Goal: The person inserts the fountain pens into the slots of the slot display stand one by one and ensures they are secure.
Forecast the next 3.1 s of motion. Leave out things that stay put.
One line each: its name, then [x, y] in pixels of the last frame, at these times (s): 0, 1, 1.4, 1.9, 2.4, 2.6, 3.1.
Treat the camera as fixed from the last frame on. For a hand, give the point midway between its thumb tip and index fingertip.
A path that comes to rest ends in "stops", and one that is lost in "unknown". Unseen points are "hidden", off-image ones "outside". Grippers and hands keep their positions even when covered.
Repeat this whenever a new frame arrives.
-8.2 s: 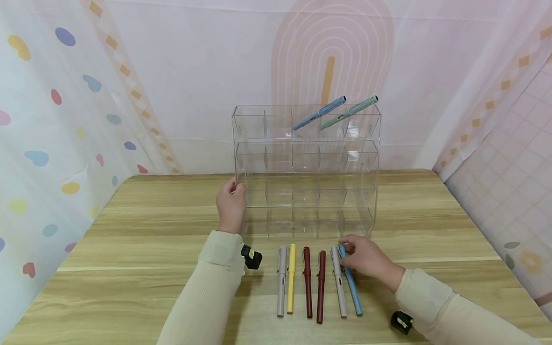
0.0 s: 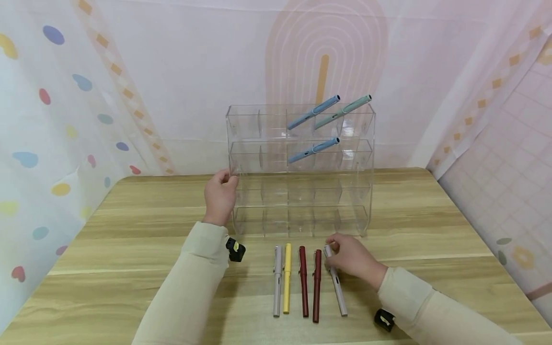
pale gray fountain pen: [336, 281] [338, 280] [341, 271] [346, 247] [352, 214] [355, 198] [369, 159]
right hand: [313, 252] [316, 251] [321, 238] [333, 215] [347, 187] [355, 173] [378, 141]

